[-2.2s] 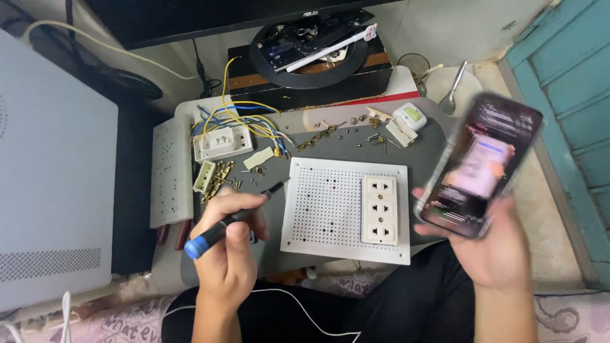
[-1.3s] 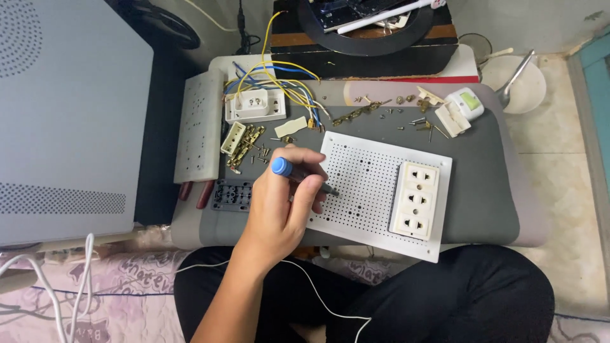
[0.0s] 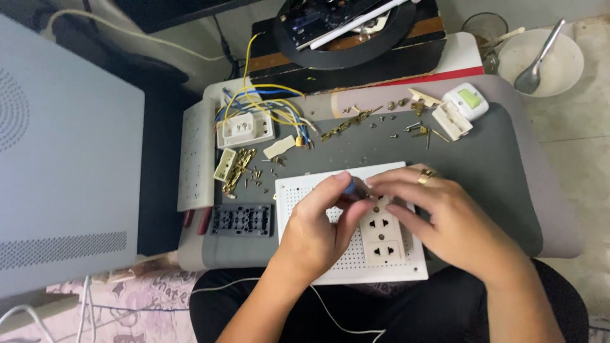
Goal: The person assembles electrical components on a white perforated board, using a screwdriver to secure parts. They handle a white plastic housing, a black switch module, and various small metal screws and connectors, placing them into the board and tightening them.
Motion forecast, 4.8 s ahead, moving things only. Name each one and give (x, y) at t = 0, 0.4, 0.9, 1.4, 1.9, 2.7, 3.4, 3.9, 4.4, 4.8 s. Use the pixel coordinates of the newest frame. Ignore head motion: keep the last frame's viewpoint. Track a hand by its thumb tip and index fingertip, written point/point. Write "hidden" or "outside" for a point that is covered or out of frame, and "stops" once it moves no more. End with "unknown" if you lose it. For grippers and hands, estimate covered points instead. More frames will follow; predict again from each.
black screwdriver with blue cap: (356, 189) (364, 194) (374, 202) hidden hidden hidden hidden hidden hidden hidden
white perforated board: (351, 227) (355, 223) (360, 222) (362, 221) (355, 222) stops
left hand: (363, 207)/(350, 179) (374, 213)/(379, 197) (368, 212)/(369, 194) (378, 214)/(380, 195) (378, 214)/(377, 194) (381, 213)/(386, 198) (377, 214)/(374, 192) (378, 213)/(359, 194) (379, 213)/(368, 193) (375, 213)/(381, 197)
right hand: (384, 208)/(365, 190) (380, 205)/(368, 203) (389, 201)/(372, 194) (390, 201)/(378, 201) (387, 203)/(372, 194) (387, 204)/(373, 196) (387, 203)/(370, 196) (386, 203)/(365, 193) (387, 203)/(369, 191) (387, 205)/(372, 198)

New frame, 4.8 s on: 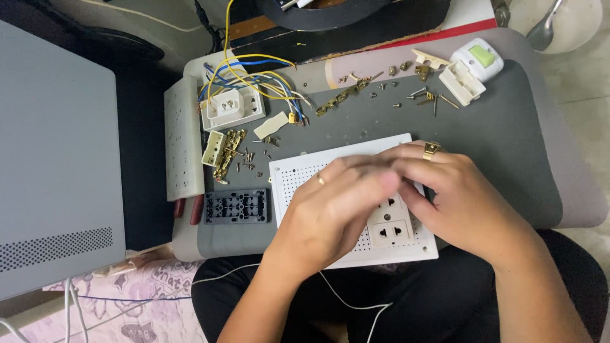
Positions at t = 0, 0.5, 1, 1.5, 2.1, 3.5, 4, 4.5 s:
white three-outlet socket cover: (386, 205) (385, 205) (390, 203) (387, 199) (385, 202) (382, 191) (384, 192) (387, 200)
left hand: (381, 194)/(389, 176) (386, 193)/(362, 175) (398, 217)/(380, 192) (393, 231)/(383, 226) (399, 224)/(396, 211) (393, 216)/(413, 214) (397, 218)/(409, 212) (387, 218)/(408, 217)
right hand: (392, 183)/(376, 175) (392, 181)/(367, 173) (389, 180)/(368, 175) (392, 181)/(368, 178) (391, 184)/(370, 177) (390, 190)/(369, 176) (392, 191)/(370, 179) (389, 244)/(363, 177)

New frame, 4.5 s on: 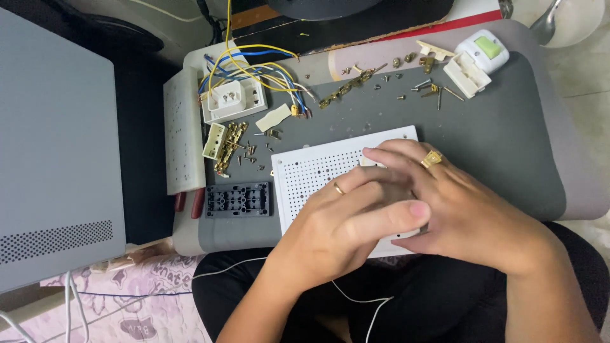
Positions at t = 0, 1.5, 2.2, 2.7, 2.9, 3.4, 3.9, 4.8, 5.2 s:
black screwdriver with blue cap: hidden hidden hidden (367, 195) (346, 191) (322, 148) (316, 143) (216, 119) (226, 119)
white three-outlet socket cover: (391, 192) (397, 191) (396, 194) (394, 192) (392, 192) (378, 174) (361, 174) (245, 127) (261, 129)
left hand: (393, 209)/(416, 207) (411, 219)/(405, 208) (403, 214)/(410, 202) (389, 210)/(349, 182) (368, 201)/(312, 184) (369, 217)/(357, 141) (357, 201)/(343, 145) (274, 167)/(246, 119) (281, 169)/(253, 123)
right hand: (392, 236)/(367, 169) (395, 233)/(370, 168) (399, 240)/(371, 172) (395, 247)/(374, 163) (392, 247)/(374, 165) (454, 153)/(362, 142) (412, 153)/(356, 143) (390, 110)/(386, 107) (379, 113)/(376, 111)

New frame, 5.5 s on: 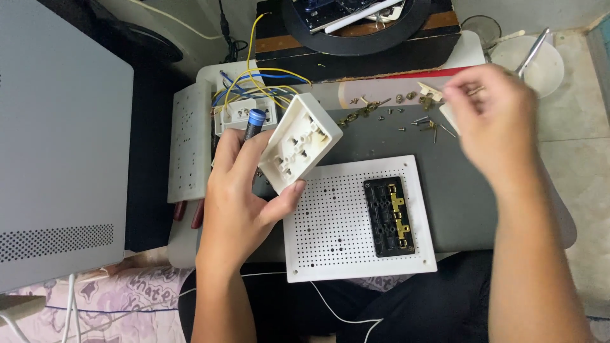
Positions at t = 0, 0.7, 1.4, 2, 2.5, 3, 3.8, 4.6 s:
black screwdriver with blue cap: (252, 131) (275, 137) (305, 149) (286, 145) (317, 165) (359, 209) hidden hidden
white perforated board: (356, 218) (356, 218) (356, 218) (356, 218) (356, 218) (346, 233) (350, 232) (352, 232)
white three-outlet socket cover: (298, 143) (321, 153) (379, 161) (500, 167) stops
black socket base with brass contacts: (389, 216) (389, 216) (389, 216) (389, 216) (389, 216) (380, 233) (385, 237) (387, 238)
left hand: (300, 180)/(277, 136) (315, 188)/(298, 146) (345, 203)/(328, 147) (280, 176)/(311, 147) (327, 183)/(322, 148) (369, 225)/(355, 193) (383, 226)/(384, 207) (391, 220)/(404, 202)
right hand: (446, 92)/(445, 92) (417, 109)/(411, 105) (415, 140)/(400, 117) (523, 134)/(512, 129) (417, 180)/(406, 168) (390, 206)/(376, 202) (384, 217)/(400, 222) (388, 213)/(399, 221)

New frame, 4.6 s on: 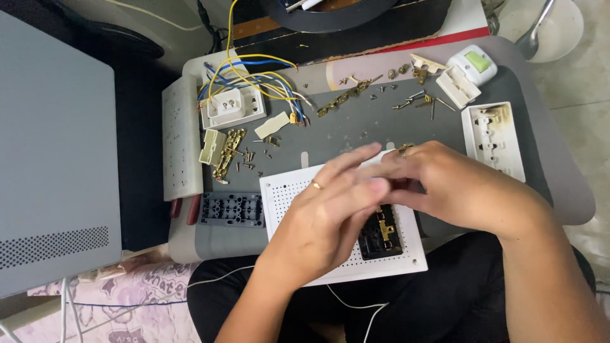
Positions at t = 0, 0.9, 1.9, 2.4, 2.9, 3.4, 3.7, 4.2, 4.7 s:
black screwdriver with blue cap: hidden hidden hidden (298, 188) (194, 187) (281, 171) hidden hidden hidden
white perforated board: (342, 220) (341, 219) (341, 219) (340, 220) (326, 227) (326, 227) (336, 223) stops
black socket base with brass contacts: (378, 225) (378, 225) (379, 224) (369, 217) (359, 224) (359, 224) (374, 222) stops
left hand: (375, 207)/(382, 188) (375, 204)/(369, 178) (380, 207)/(365, 181) (328, 199)/(257, 178) (234, 186)/(123, 181) (304, 187)/(247, 148) (375, 227)/(366, 188) (392, 233)/(393, 203) (394, 242)/(395, 232)
right hand: (382, 198)/(395, 205) (379, 201)/(375, 199) (369, 216)/(388, 210) (381, 207)/(394, 215) (393, 121)/(390, 122) (410, 102)/(411, 102) (377, 196)/(365, 191) (389, 190)/(370, 191) (379, 194)/(372, 192)

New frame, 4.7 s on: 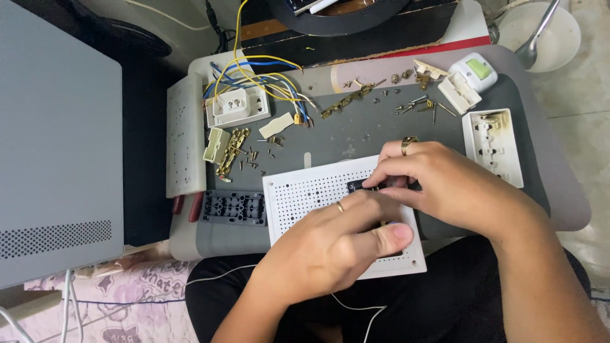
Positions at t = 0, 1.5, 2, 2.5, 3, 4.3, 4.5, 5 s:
white perforated board: (343, 220) (344, 218) (340, 219) (338, 219) (338, 219) (326, 216) (326, 216) (312, 222)
black socket base with brass contacts: (376, 217) (366, 186) (362, 188) (360, 187) (359, 187) (357, 213) (357, 213) (343, 220)
left hand: (395, 240)/(395, 231) (391, 231)/(406, 227) (386, 222)/(412, 222) (391, 224)/(417, 221) (395, 221)/(416, 224) (331, 220)/(296, 210) (326, 220)/(290, 209) (345, 334)/outside
right hand: (380, 195)/(373, 193) (376, 195)/(375, 197) (384, 194)/(373, 195) (386, 192)/(373, 198) (386, 197)/(369, 199) (380, 233)/(399, 240) (386, 231)/(398, 239) (387, 237)/(404, 234)

